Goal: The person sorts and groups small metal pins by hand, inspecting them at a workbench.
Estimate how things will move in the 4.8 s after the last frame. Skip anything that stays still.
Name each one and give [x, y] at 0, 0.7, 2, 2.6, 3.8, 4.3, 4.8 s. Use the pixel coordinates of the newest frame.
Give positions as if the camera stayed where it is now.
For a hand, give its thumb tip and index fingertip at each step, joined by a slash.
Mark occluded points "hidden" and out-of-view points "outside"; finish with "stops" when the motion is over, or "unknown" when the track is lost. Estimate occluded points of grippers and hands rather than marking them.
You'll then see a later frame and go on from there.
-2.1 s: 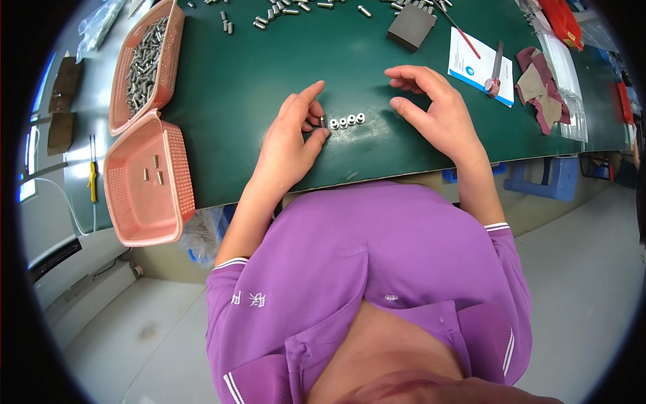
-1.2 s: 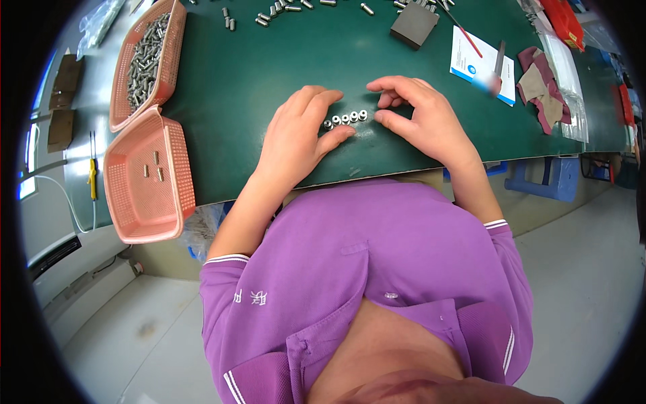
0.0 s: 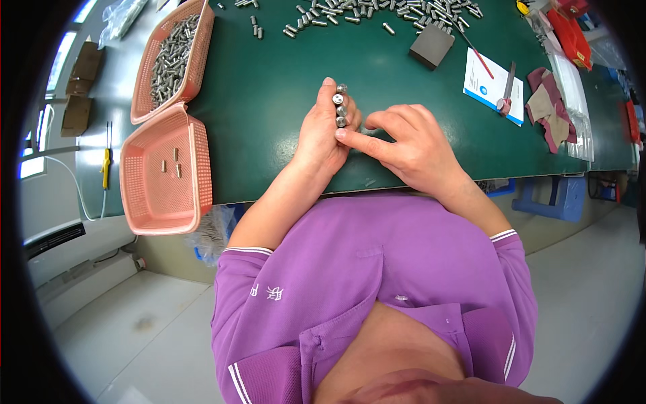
bunch of small metal pins: [340, 109] [345, 115] [350, 120] [309, 123] [293, 127] [283, 126] [325, 122]
white and blue paper booklet: [494, 87] [494, 87] [494, 87] [494, 87] [494, 87] [549, 119] [402, 118]
flat metal blade with wrapped grip: [507, 91] [507, 91] [507, 91] [510, 90] [524, 67] [529, 72] [529, 72]
left hand: [328, 76]/[339, 103] [331, 75]/[343, 111] [331, 79]/[353, 95] [295, 83]/[310, 107] [279, 91]/[296, 111] [266, 92]/[284, 112] [321, 83]/[326, 108]
right hand: [375, 145]/[343, 135] [378, 141]/[352, 128] [350, 149]/[349, 90] [504, 97]/[508, 73] [499, 116]/[508, 78] [561, 130]/[571, 120] [384, 167]/[377, 130]

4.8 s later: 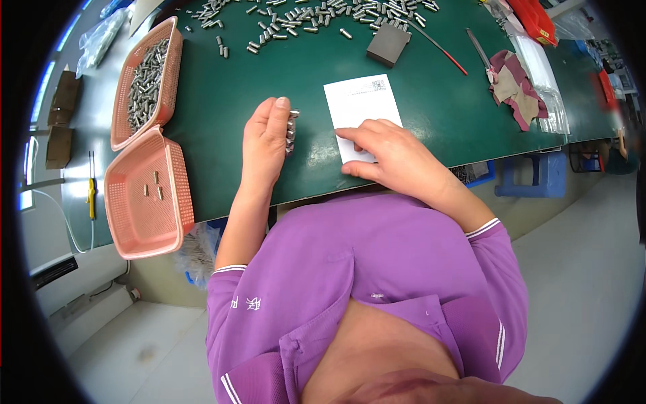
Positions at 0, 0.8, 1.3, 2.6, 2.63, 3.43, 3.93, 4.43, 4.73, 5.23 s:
bunch of small metal pins: [291, 131] [324, 122] [341, 118] stops
flat metal blade with wrapped grip: [482, 57] [482, 57] [482, 57] [482, 57] [482, 57] [490, 51] [488, 55] [517, 43] [429, 49] [367, 68]
left hand: [282, 94]/[290, 118] [348, 100]/[334, 99] [329, 129]/[340, 101] [328, 106]/[332, 100] [328, 107]/[332, 100] [330, 109]/[330, 104] [330, 109]/[329, 104] [331, 108]/[329, 103] [329, 108]/[327, 103] [334, 110]/[333, 105]
right hand: [353, 168]/[342, 133] [359, 144]/[361, 103] [357, 129]/[347, 98] [450, 64]/[451, 55] [448, 63]/[451, 54] [476, 61]/[478, 56] [485, 71]/[492, 68] [515, 44]/[516, 43] [400, 33]/[394, 28] [342, 28]/[344, 63]

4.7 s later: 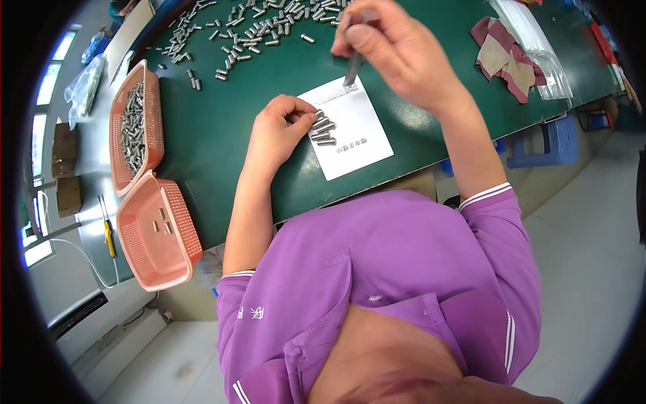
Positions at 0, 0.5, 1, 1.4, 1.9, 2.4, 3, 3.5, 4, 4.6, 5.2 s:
flat metal blade with wrapped grip: [357, 56] [302, 91] [306, 106] [336, 104] [338, 97] [336, 96] [343, 91] [342, 86] stops
right hand: [351, 30]/[347, 25] [293, 39]/[305, 75] [352, 10]/[359, 66] [342, 20]/[351, 71] [344, 18]/[342, 67] [334, 21]/[332, 68] [345, 14]/[342, 57] [354, 8]/[346, 57] stops

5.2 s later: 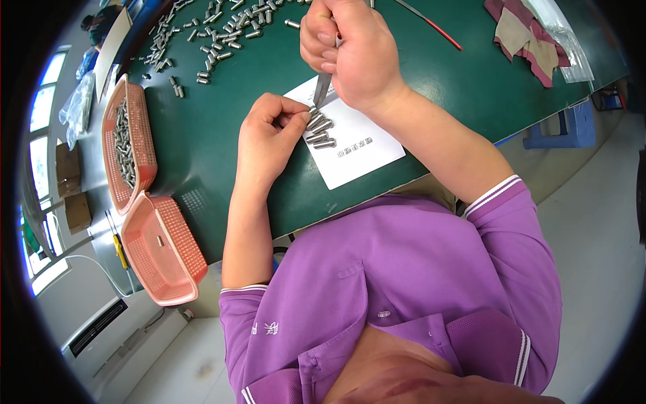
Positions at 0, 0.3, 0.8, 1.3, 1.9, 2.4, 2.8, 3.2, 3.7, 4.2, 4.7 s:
bunch of small metal pins: [319, 128] [319, 128] [317, 124] [317, 124] [316, 125] [316, 124] [316, 126] [314, 123] [312, 116] [315, 118] [318, 119]
flat metal blade with wrapped grip: [323, 86] [322, 88] [326, 87] [322, 90] [328, 100] [330, 94] [328, 94] [336, 94] [335, 86] [335, 101] [336, 100]
right hand: outside/[326, 41] outside/[315, 50] outside/[316, 51] outside/[312, 55] [295, 1]/[306, 58] outside/[314, 56] outside/[313, 55] outside/[313, 58] outside/[341, 55] [333, 3]/[342, 66] outside/[344, 64]

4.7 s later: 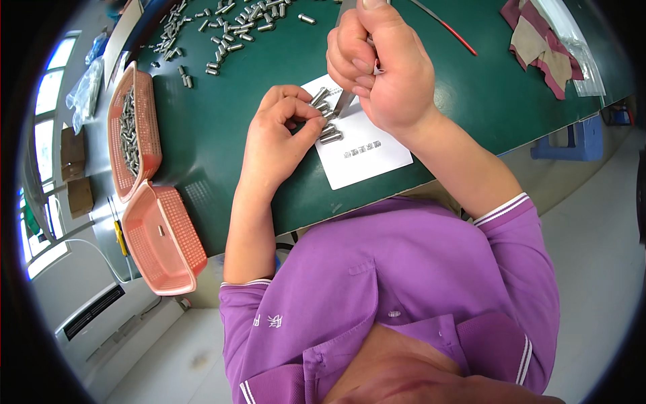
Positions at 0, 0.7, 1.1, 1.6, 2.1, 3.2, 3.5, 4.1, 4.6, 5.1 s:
flat metal blade with wrapped grip: [346, 99] [332, 84] [344, 86] [340, 96] [346, 104] [343, 107] [341, 106] [339, 112] [346, 106] [349, 109]
right hand: outside/[356, 63] [315, 9]/[326, 76] outside/[358, 67] outside/[357, 65] [345, 1]/[355, 67] [347, 4]/[348, 72] outside/[363, 69] [333, 14]/[340, 78] [356, 4]/[359, 67] [348, 6]/[346, 65]

